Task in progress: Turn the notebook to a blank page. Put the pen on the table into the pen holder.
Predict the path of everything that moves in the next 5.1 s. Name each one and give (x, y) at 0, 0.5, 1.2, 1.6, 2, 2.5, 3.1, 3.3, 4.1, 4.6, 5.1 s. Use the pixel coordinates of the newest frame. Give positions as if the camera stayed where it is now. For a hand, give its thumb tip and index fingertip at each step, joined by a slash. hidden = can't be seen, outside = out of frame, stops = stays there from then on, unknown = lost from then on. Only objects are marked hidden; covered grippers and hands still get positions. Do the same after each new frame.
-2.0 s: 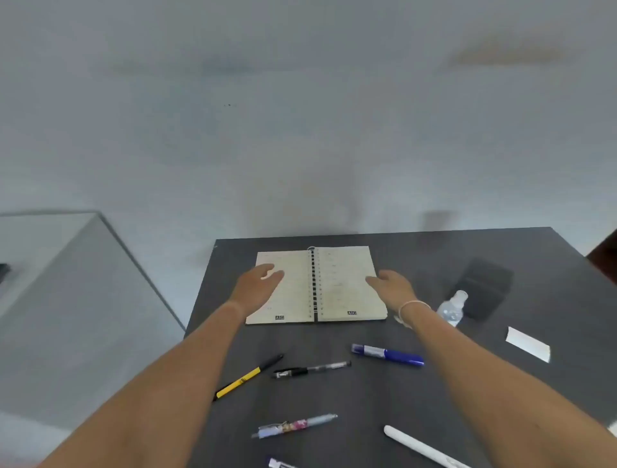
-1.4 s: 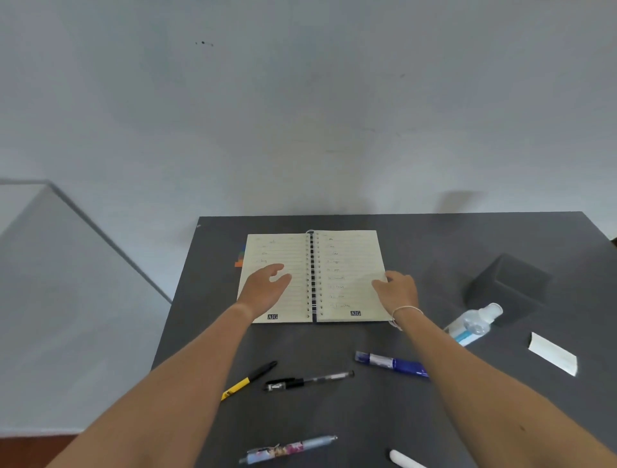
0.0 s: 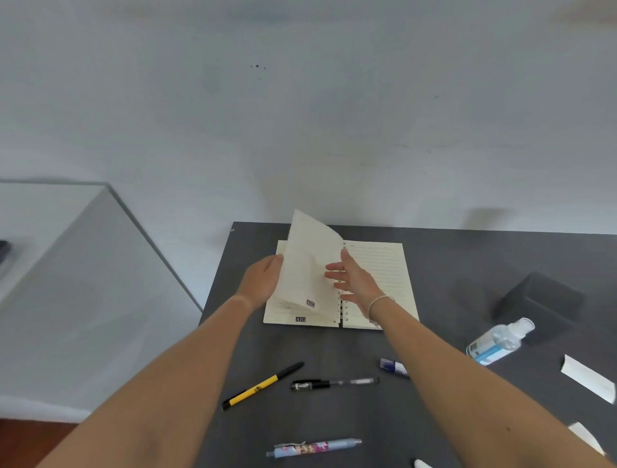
spiral notebook page: (310, 265) (309, 278) (304, 283) stops
yellow and black pen: (263, 385) (263, 385) (263, 385) (263, 385) (271, 378) (272, 406) (305, 408) (313, 392) (477, 244) (524, 254) (530, 266)
black and clear pen: (334, 383) (334, 383) (334, 383) (334, 383) (334, 383) (330, 386) (357, 339) (384, 307) (592, 234) (584, 255) (570, 270)
blue pen with clear cap: (399, 369) (399, 369) (399, 369) (399, 369) (399, 375) (343, 381) (370, 346) (398, 318) (597, 261) (592, 279) (576, 290)
light blue patterned pen: (314, 448) (314, 448) (314, 448) (314, 448) (314, 448) (314, 448) (325, 433) (328, 407) (499, 243) (542, 247) (547, 256)
left hand: (280, 258)/(280, 279) (301, 292)/(304, 269) (297, 318)/(298, 299) (289, 348)/(289, 330) (262, 393)/(268, 382) (274, 421)/(271, 432) (308, 432)/(308, 420) (316, 416)/(312, 404) (511, 241)/(505, 252) (556, 256)/(551, 249) (565, 266)/(558, 257)
right hand: (343, 250)/(325, 269) (353, 279)/(352, 283) (368, 309)/(368, 297) (393, 342)/(389, 333) (403, 375)/(398, 361) (348, 392)/(336, 374) (368, 360)/(374, 355) (392, 332)/(401, 328) (596, 241)/(595, 235) (590, 267)/(593, 257) (579, 281)/(582, 272)

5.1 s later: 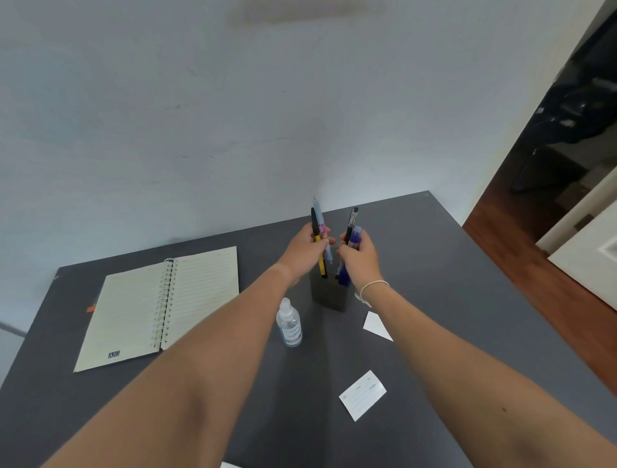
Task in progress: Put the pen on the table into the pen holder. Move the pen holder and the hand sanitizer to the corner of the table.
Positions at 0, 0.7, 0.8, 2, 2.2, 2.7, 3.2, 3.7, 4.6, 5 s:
yellow and black pen: (318, 243) (316, 271) stops
black and clear pen: (347, 238) hidden hidden (358, 256) (358, 256) (358, 256) (358, 256) (358, 256) (327, 221) (292, 197)
blue pen with clear cap: (350, 256) (348, 268) (348, 268) (348, 268) (348, 268) (348, 268) (348, 268) (348, 268) (325, 230) (290, 205)
light blue patterned pen: (324, 232) (325, 265) (325, 265) (325, 265) (325, 265) (325, 265) (325, 265) (325, 265) (305, 238) (275, 218)
white marker with blue cap: hidden hidden hidden outside (163, 415) (296, 242) (315, 247) (334, 280) (318, 246) (287, 222)
white highlighter: (230, 465) (230, 465) (230, 465) (235, 465) (254, 432) (352, 251) (344, 254) (347, 276) (327, 238) (294, 213)
black mesh pen holder: (330, 287) (330, 287) (330, 287) (330, 287) (330, 287) (330, 287) (330, 287) (330, 287) (313, 256) (284, 229)
left hand: (327, 239)/(329, 231) (262, 243)/(268, 231) (248, 251)/(254, 239) outside (159, 429)/(160, 420) (295, 238)/(289, 231) (318, 243)/(311, 236) (287, 239)/(298, 239) (291, 247)/(300, 240) (262, 226)/(268, 222)
right hand: (342, 248)/(341, 240) (338, 227)/(330, 215) (326, 228)/(318, 217) outside/(229, 462) (236, 392)/(234, 391) (362, 214)/(358, 210) (350, 229)/(346, 225) (377, 267)/(372, 256) (326, 260)/(328, 237) (295, 233)/(296, 213)

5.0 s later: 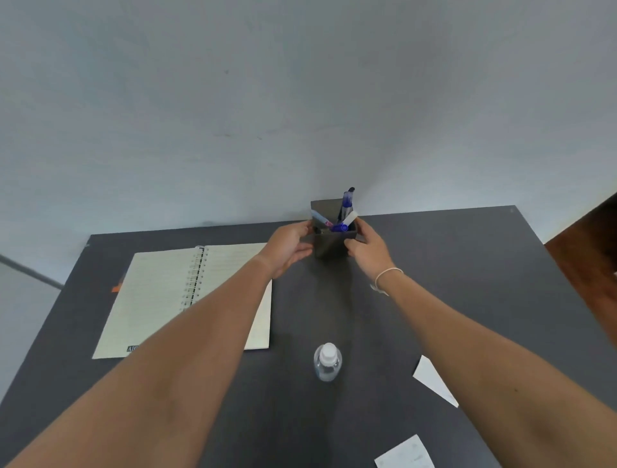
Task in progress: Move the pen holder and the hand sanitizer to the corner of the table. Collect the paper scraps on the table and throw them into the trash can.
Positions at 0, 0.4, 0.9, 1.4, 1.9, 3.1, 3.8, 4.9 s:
hand sanitizer bottle: (328, 362) (328, 362) (328, 362) (328, 362) (329, 360) (384, 223) stops
left hand: (308, 230)/(315, 223) (304, 225)/(312, 215) (296, 263)/(299, 251) (278, 362)/(283, 335) (288, 376)/(295, 346) (342, 336)/(335, 309) (346, 335)/(336, 307) outside/(400, 417)
right hand: (346, 243)/(350, 217) (343, 236)/(348, 208) (354, 293)/(352, 264) (331, 379)/(336, 333) (325, 363)/(332, 341) (382, 213)/(388, 205) (386, 218)/(399, 204) (447, 404)/(449, 372)

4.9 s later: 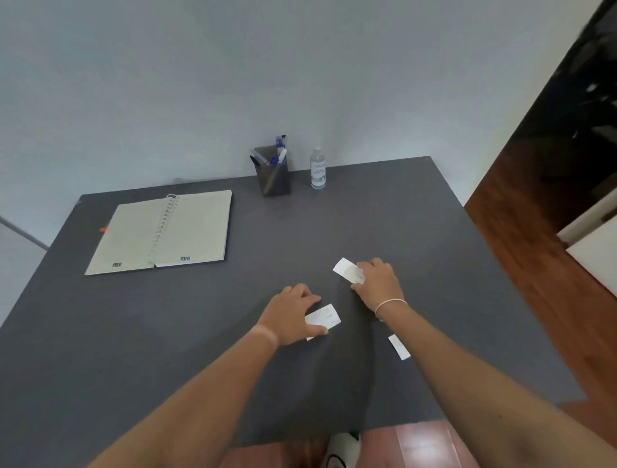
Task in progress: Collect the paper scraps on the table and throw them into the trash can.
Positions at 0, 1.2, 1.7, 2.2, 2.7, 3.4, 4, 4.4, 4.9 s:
narrow white paper scrap: (351, 271) (352, 280) (343, 283) (341, 307) (355, 326) (345, 312) (343, 314) (342, 308) (349, 297)
wide white paper scrap: (323, 319) (314, 293) (333, 288) (342, 308) (355, 327) (346, 313) (344, 315) (342, 309) (349, 298)
squarish white paper scrap: (399, 346) (399, 346) (399, 346) (399, 346) (407, 344) (377, 312) (351, 315) (342, 309) (349, 298)
left hand: (327, 327)/(319, 294) (313, 294)/(317, 287) (319, 291)/(333, 274) (332, 309)/(343, 298) (345, 327)/(358, 318) (341, 312)/(352, 301) (339, 312)/(351, 303) (329, 309)/(349, 298) (330, 300)/(346, 288)
right hand: (355, 283)/(360, 266) (372, 280)/(358, 276) (363, 281)/(353, 267) (386, 316)/(373, 298) (414, 352)/(404, 330) (374, 314)/(365, 284) (347, 321)/(355, 271) (367, 306)/(350, 294) (373, 298)/(363, 292)

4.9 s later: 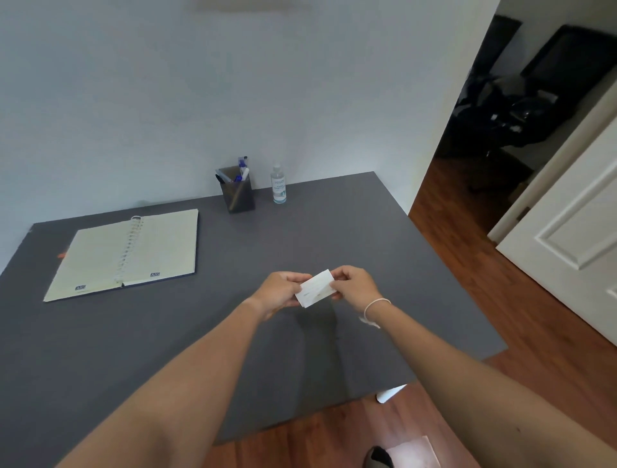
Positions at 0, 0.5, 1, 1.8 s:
narrow white paper scrap: (315, 289) (373, 256) (429, 223) (404, 242)
wide white paper scrap: (315, 289) (373, 256) (429, 223) (404, 242)
squarish white paper scrap: (315, 289) (376, 253) (435, 218) (407, 237)
left hand: (299, 292)/(312, 282) (356, 256)/(359, 253) (408, 227)/(408, 218) (412, 234)/(404, 220)
right hand: (335, 286)/(326, 281) (390, 258)/(385, 251) (442, 227)/(437, 222) (412, 244)/(410, 239)

